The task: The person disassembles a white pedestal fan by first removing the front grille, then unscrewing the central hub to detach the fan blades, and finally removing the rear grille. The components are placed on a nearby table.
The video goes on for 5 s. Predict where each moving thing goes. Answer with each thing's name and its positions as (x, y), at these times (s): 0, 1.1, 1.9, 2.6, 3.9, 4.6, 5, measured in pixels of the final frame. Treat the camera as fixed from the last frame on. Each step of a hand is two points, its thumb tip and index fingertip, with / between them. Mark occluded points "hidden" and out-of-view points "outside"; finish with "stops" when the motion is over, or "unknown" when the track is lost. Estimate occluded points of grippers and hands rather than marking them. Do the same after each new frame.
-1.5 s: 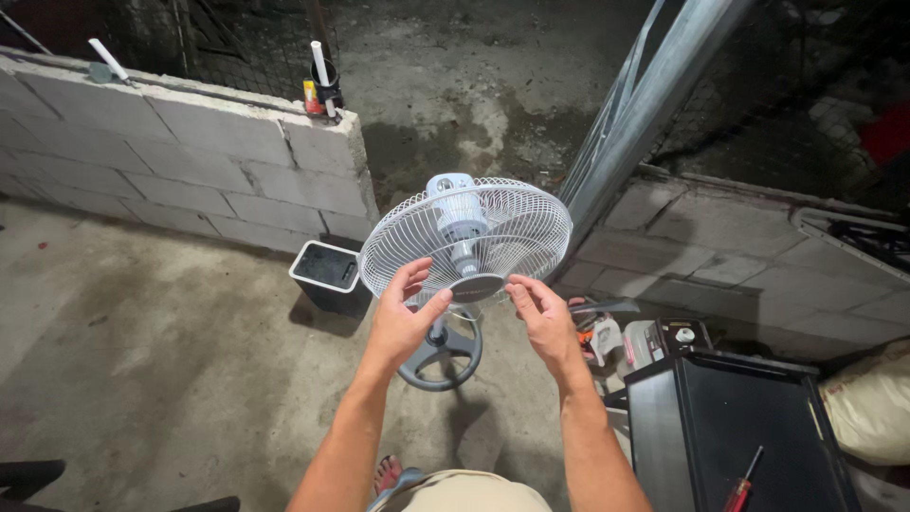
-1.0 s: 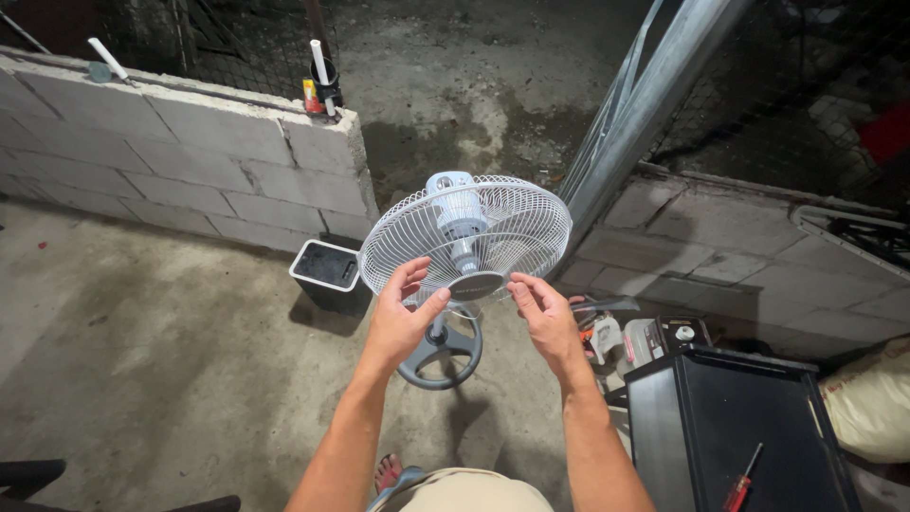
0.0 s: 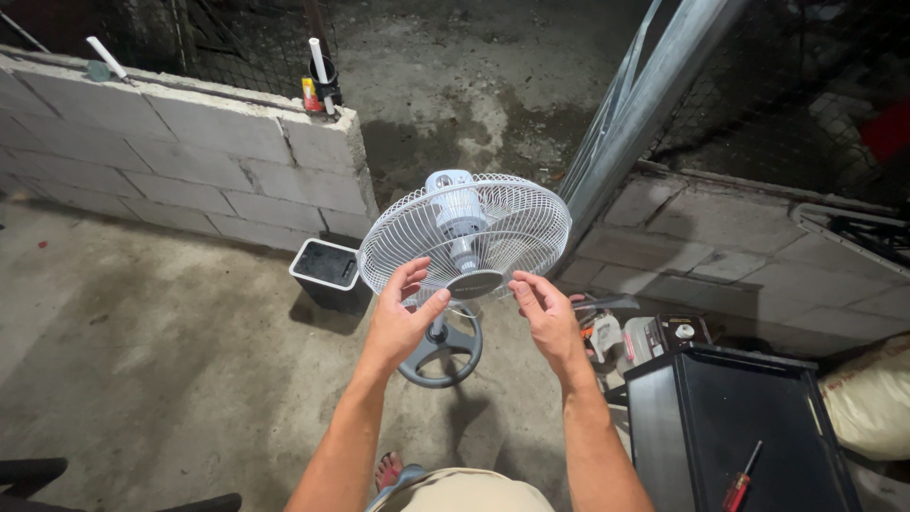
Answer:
red-handled screwdriver: (744, 476) (744, 476) (744, 476) (747, 477) (590, 217) (575, 205) (585, 209)
white front fan grille: (468, 250) (468, 250) (468, 250) (468, 250) (453, 224) (428, 235) (431, 238)
white pedestal fan: (459, 225) (459, 225) (459, 225) (459, 225) (474, 201) (453, 206) (454, 208)
left hand: (448, 298)/(427, 262) (503, 326)/(493, 291) (664, 459)/(655, 452) (635, 433)/(628, 425) (595, 203)/(600, 188) (563, 201)/(558, 200) (563, 203)/(560, 203)
right hand: (519, 285)/(512, 274) (569, 327)/(575, 311) (735, 466)/(759, 472) (723, 476)/(744, 480) (577, 208)/(570, 211) (555, 215)/(554, 215) (569, 215)/(569, 216)

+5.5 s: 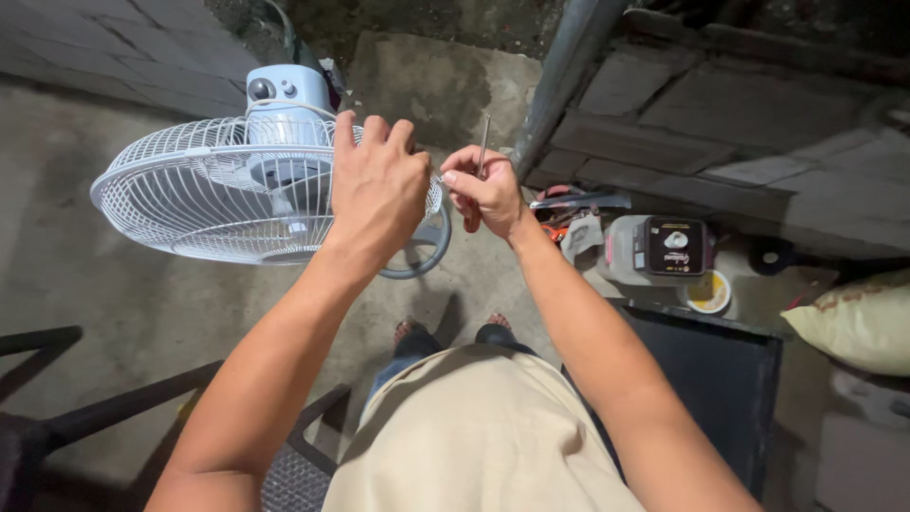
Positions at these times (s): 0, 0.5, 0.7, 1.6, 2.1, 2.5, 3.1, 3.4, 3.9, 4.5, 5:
red-handled screwdriver: (479, 171) (456, 165) (392, 179) (221, 338) (201, 332) (192, 321) (211, 327) (291, 316) (384, 331) (383, 310) (368, 300)
white front fan grille: (263, 203) (235, 211) (226, 223) (324, 250) (337, 236) (323, 238) (304, 245) (331, 231) (332, 262) (332, 262) (356, 273)
white pedestal fan: (284, 164) (238, 179) (225, 183) (307, 219) (312, 206) (298, 208) (281, 211) (312, 195) (340, 248) (340, 248) (366, 262)
left hand: (418, 173)/(417, 170) (341, 179)/(324, 164) (259, 200)/(236, 180) (159, 265)/(170, 254) (191, 243)/(202, 246) (189, 242)/(201, 247) (174, 237)/(182, 243) (220, 261)/(208, 235) (312, 284)/(310, 262) (343, 253)/(348, 246) (361, 262)/(371, 260)
right hand: (450, 173)/(449, 173) (428, 149)/(434, 153) (371, 162)/(380, 161) (238, 324)/(244, 322) (203, 310)/(224, 303) (197, 297)/(218, 298) (220, 301)/(233, 300) (291, 301)/(301, 302) (387, 304)/(385, 306) (400, 277)/(396, 275) (386, 275)/(384, 269)

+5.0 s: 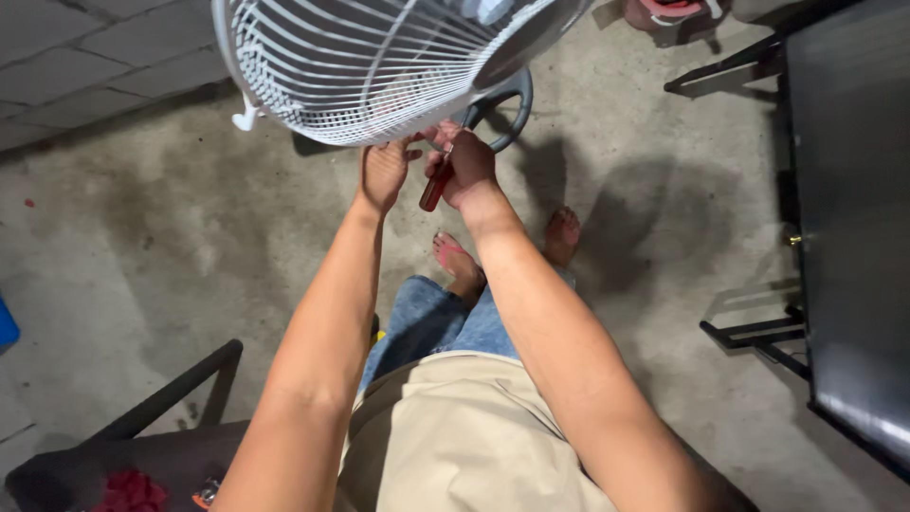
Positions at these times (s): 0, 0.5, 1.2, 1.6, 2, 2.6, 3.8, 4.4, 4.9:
red-handled screwdriver: (444, 168) (443, 169) (443, 168) (447, 162) (459, 164) (706, 128) outside stops
white front fan grille: (412, 64) (431, 56) (444, 58) (425, 54) (383, 80) (383, 80) (383, 80) (352, 98) (364, 102)
white pedestal fan: (419, 21) (439, 13) (450, 10) (438, 0) outside stops
left hand: (407, 130)/(417, 122) (411, 114)/(430, 111) (416, 120)/(423, 113) (408, 124)/(408, 111) (402, 141)/(417, 134) (610, 138)/(621, 128) (631, 121)/(635, 118) (474, 120)/(468, 101) (468, 120)/(469, 100)
right hand: (448, 127)/(441, 122) (472, 119)/(455, 131) (484, 117)/(446, 127) (479, 113)/(441, 117) (482, 109)/(468, 103) (709, 114)/(724, 90) (732, 73)/(774, 43) (522, 29)/(500, 39) (529, 48)/(501, 52)

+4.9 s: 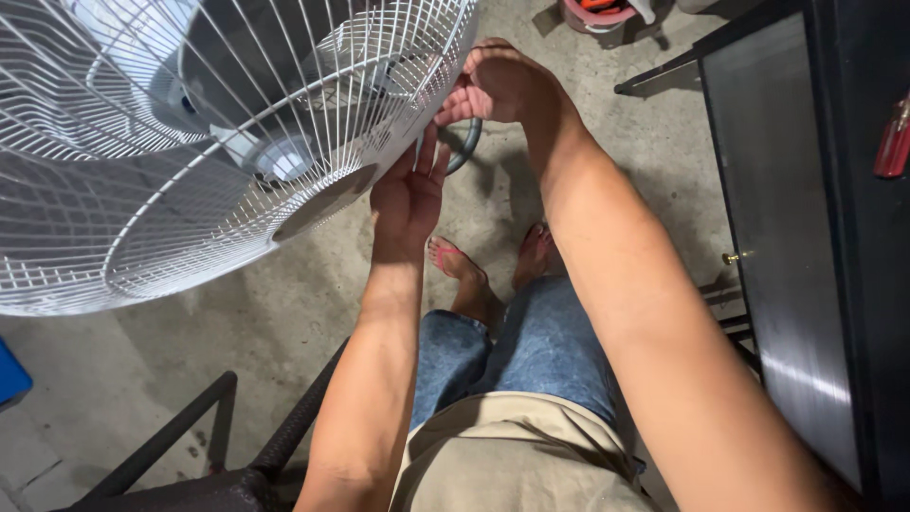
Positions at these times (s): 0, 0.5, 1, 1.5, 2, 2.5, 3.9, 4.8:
white front fan grille: (249, 171) (247, 167) (236, 161) (214, 146) (199, 136) (177, 148) outside outside
left hand: (407, 147)/(405, 127) (407, 147)/(405, 127) (403, 143)/(401, 123) (403, 149)/(400, 129) (403, 147)/(399, 128) (388, 158)/(383, 132) (63, 278)/(87, 251) (64, 267)/(85, 265)
right hand: (459, 66)/(431, 74) (434, 61)/(420, 72) (434, 53)/(421, 76) (445, 70)/(435, 82) (432, 73)/(433, 84) (429, 79)/(411, 97) outside outside

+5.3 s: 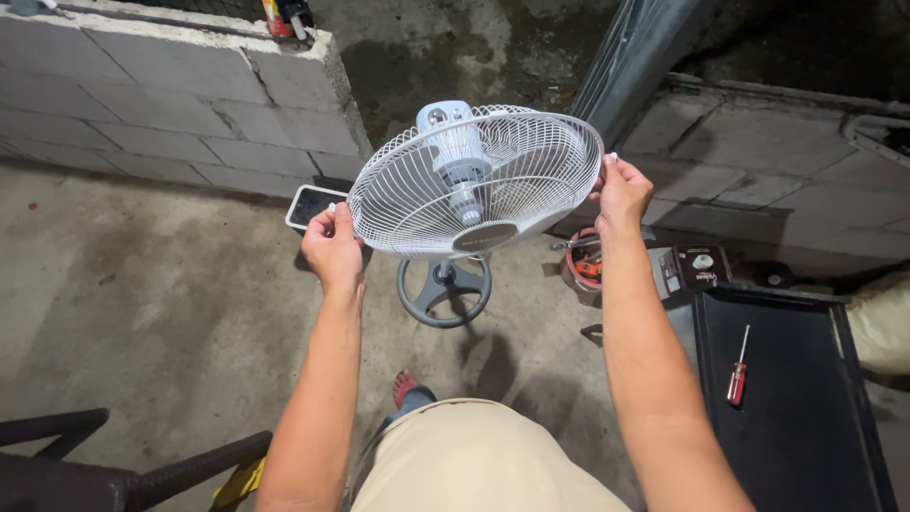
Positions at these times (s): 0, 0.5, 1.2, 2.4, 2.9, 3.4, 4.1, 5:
white front fan grille: (478, 189) (483, 200) (595, 259) outside outside outside outside outside
left hand: (341, 205)/(344, 213) (351, 218)/(352, 225) (468, 227)/(464, 233) outside outside outside outside (692, 331)/(668, 292)
right hand: (609, 155)/(599, 158) (625, 168)/(614, 174) (779, 308)/(757, 309) outside outside outside outside (770, 392)/(801, 390)

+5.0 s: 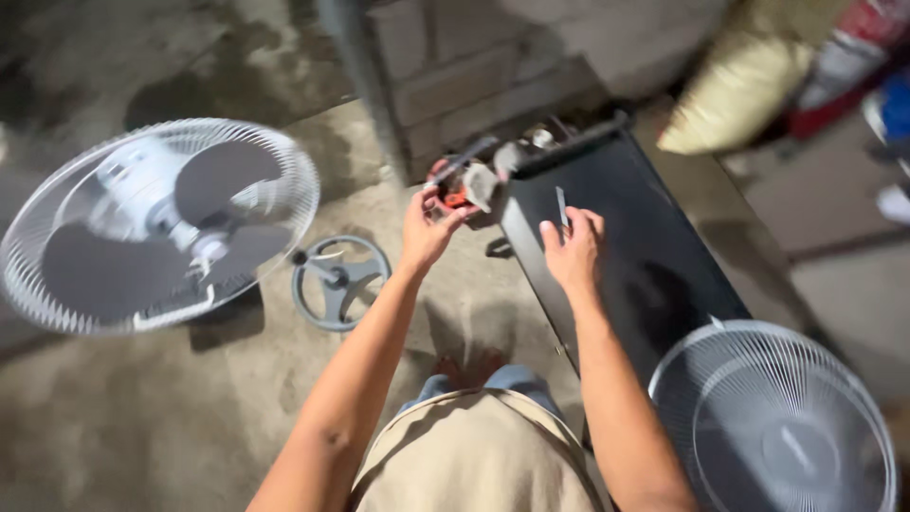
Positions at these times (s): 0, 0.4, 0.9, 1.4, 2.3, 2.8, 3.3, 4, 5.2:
gray fan blades: (192, 239) (192, 239) (192, 239) (247, 196) (238, 196) (254, 194) stops
white blade hub cap: (210, 252) (210, 252) (210, 252) (213, 217) (208, 218) (217, 215) (222, 211) (226, 216) (210, 218)
left hand: (464, 211)/(440, 187) (301, 232)/(282, 229) (197, 247)/(201, 254) (191, 232)/(204, 229) (172, 219)/(185, 212) (192, 217)/(218, 224) stops
right hand: (546, 226)/(568, 209) (383, 214)/(393, 197) (256, 228)/(274, 218) (213, 226)/(238, 215) (209, 224)/(236, 224) (221, 218)/(243, 221) (229, 207)/(251, 220) (236, 205)/(255, 221) (214, 225)/(244, 216)

